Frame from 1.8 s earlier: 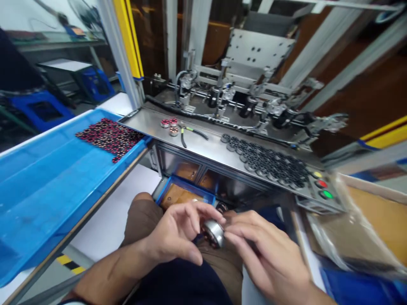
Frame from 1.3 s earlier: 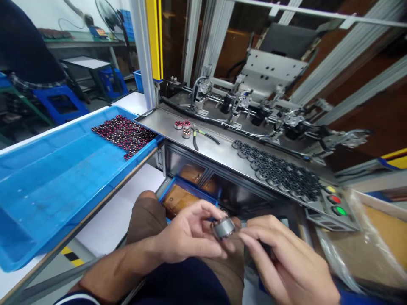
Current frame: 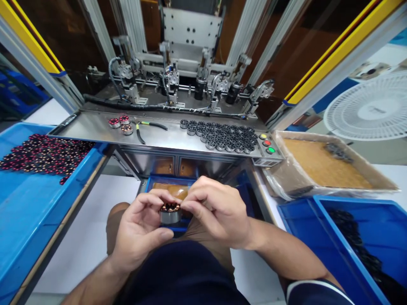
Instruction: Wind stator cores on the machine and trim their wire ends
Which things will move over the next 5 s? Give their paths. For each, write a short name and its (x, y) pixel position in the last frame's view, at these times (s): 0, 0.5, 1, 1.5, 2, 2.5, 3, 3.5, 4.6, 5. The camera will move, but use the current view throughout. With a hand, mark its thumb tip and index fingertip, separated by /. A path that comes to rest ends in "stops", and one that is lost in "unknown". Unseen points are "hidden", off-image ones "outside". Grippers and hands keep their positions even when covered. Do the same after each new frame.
copper-wound stator core: (170, 213) (165, 203) (172, 222) (176, 213) (171, 207) (175, 220) (167, 215) (161, 214) (116, 206) (145, 205)
green and black wire cutters: (142, 127) (142, 127) (142, 127) (142, 127) (142, 127) (142, 127) (142, 127) (142, 127) (177, 168) (179, 235)
left hand: (172, 229)/(162, 203) (164, 218)/(160, 199) (173, 241)/(161, 190) (178, 223)/(177, 198) (167, 217)/(175, 201) (167, 229)/(175, 211) (169, 226)/(169, 204) (163, 223)/(161, 203) (119, 213)/(115, 195) (146, 213)/(143, 195)
right hand: (185, 204)/(185, 208) (174, 215)/(179, 226) (185, 224)/(167, 222) (191, 223)/(188, 199) (177, 213)/(175, 215) (178, 238)/(184, 217) (185, 244)/(181, 233) (184, 219)/(180, 219) (183, 186)/(177, 166) (182, 269)/(175, 224)

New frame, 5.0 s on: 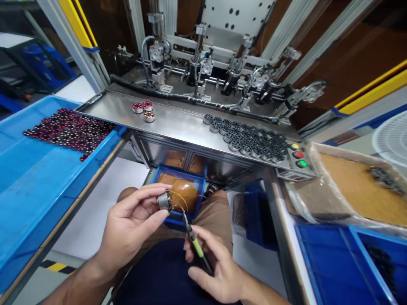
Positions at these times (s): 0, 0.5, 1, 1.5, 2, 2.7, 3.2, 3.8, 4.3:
copper-wound stator core: (165, 202) (169, 210) (168, 209) (163, 210) (164, 214) (167, 222) (164, 215) stops
green and black wire cutters: (193, 239) (192, 242) (193, 236) (189, 248) (188, 243) (189, 239) (204, 228) (195, 249) (192, 245)
left hand: (164, 211)/(164, 191) (168, 217)/(170, 200) (167, 217)/(169, 199) (157, 221)/(163, 212) (158, 223)/(163, 215) (160, 232)/(167, 225) (162, 221)/(162, 209) (159, 223)/(159, 207) (158, 221)/(161, 205)
right hand: (192, 275)/(189, 226) (195, 271)/(185, 227) (198, 259)/(186, 223) (196, 266)/(182, 225) (195, 262)/(182, 224) (193, 254)/(184, 218) (208, 255)/(197, 214) (211, 295)/(190, 230) (205, 290)/(185, 229)

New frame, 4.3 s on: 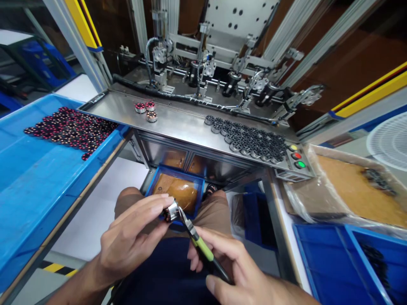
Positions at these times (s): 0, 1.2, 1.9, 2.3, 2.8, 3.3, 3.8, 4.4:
copper-wound stator core: (171, 211) (162, 202) (73, 160) (86, 154) (84, 154) (82, 155) (77, 156) (77, 156)
green and black wire cutters: (198, 241) (208, 223) (179, 115) (180, 117) (180, 117) (180, 116) (183, 121) (183, 121)
red-wound stator core: (140, 108) (140, 108) (140, 108) (140, 108) (140, 108) (117, 100) (159, 210) (172, 216)
left hand: (163, 219)/(169, 202) (148, 218)/(152, 175) (66, 151)/(65, 147) (87, 151)/(84, 146) (113, 106)/(111, 100) (129, 104)/(113, 82) (157, 221)/(132, 190) (178, 225)/(161, 189)
right hand: (209, 285)/(190, 226) (211, 242)/(204, 212) (181, 122)/(184, 116) (180, 123)/(183, 117) (180, 124)/(182, 118) (178, 119)/(181, 114) (167, 216)/(178, 220) (181, 259)/(184, 231)

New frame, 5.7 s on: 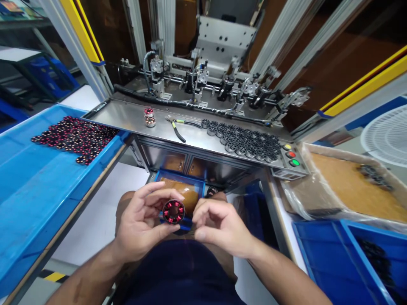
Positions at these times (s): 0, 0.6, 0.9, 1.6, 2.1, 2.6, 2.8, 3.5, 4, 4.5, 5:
red-wound stator core: (173, 212) (174, 210) (174, 212) (175, 220) (168, 213) (171, 219) (174, 223) (171, 223) (175, 228) (178, 226) (177, 219)
left hand: (175, 226)/(163, 185) (175, 223)/(177, 196) (181, 224)/(179, 200) (177, 228)/(178, 206) (177, 223)/(173, 201) (178, 228)/(176, 203) (179, 235)/(179, 208) (175, 228)/(176, 207) (182, 244)/(185, 212) (186, 245)/(185, 212) (187, 236)/(175, 205)
right hand: (189, 237)/(196, 227) (191, 211)/(195, 218) (189, 218)/(193, 220) (183, 226)/(193, 204) (186, 226)/(190, 212) (185, 224)/(187, 219) (189, 230)/(188, 229) (190, 230)/(186, 230) (187, 252)/(185, 227) (194, 240)/(192, 235) (195, 220)/(191, 224)

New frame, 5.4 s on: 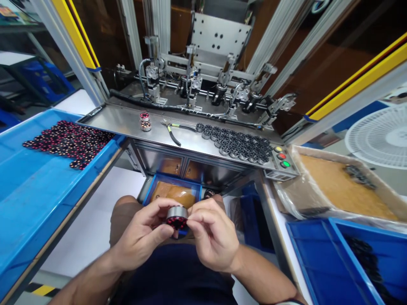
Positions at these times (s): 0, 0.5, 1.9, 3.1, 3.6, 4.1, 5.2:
red-wound stator core: (177, 217) (182, 219) (183, 227) (189, 232) (186, 226) (178, 224) (180, 214)
left hand: (170, 229)/(180, 208) (153, 231)/(165, 222) (178, 240)/(172, 210) (183, 237)/(192, 225) (182, 232)/(187, 216) (150, 244)/(168, 205) (172, 232)/(175, 204)
right hand: (192, 221)/(187, 224) (198, 215)/(195, 222) (193, 214)/(192, 226) (201, 234)/(197, 235) (192, 244)/(194, 222) (201, 226)/(192, 230) (205, 211)/(200, 219)

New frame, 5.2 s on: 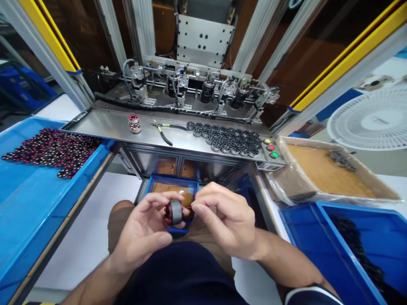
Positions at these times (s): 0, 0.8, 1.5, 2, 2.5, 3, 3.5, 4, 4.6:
green and black wire cutters: (163, 128) (163, 128) (163, 128) (163, 128) (163, 128) (163, 128) (163, 128) (159, 126) (181, 134)
red-wound stator core: (173, 213) (181, 219) (169, 203) (179, 217) (174, 215) (174, 216) (174, 229) (133, 200) (128, 205)
left hand: (167, 231)/(168, 203) (181, 243)/(171, 203) (167, 219)/(160, 204) (172, 244)/(159, 190) (176, 231)/(177, 202) (174, 228)/(176, 206) (165, 240)/(181, 221) (137, 213)/(131, 194) (125, 206)/(125, 195)
right hand: (197, 207)/(192, 215) (198, 208)/(195, 217) (172, 220)/(177, 230) (180, 233)/(174, 209) (183, 239)/(184, 216) (195, 211)/(197, 218) (193, 222)/(189, 228) (157, 137)/(164, 120) (182, 138)/(173, 139)

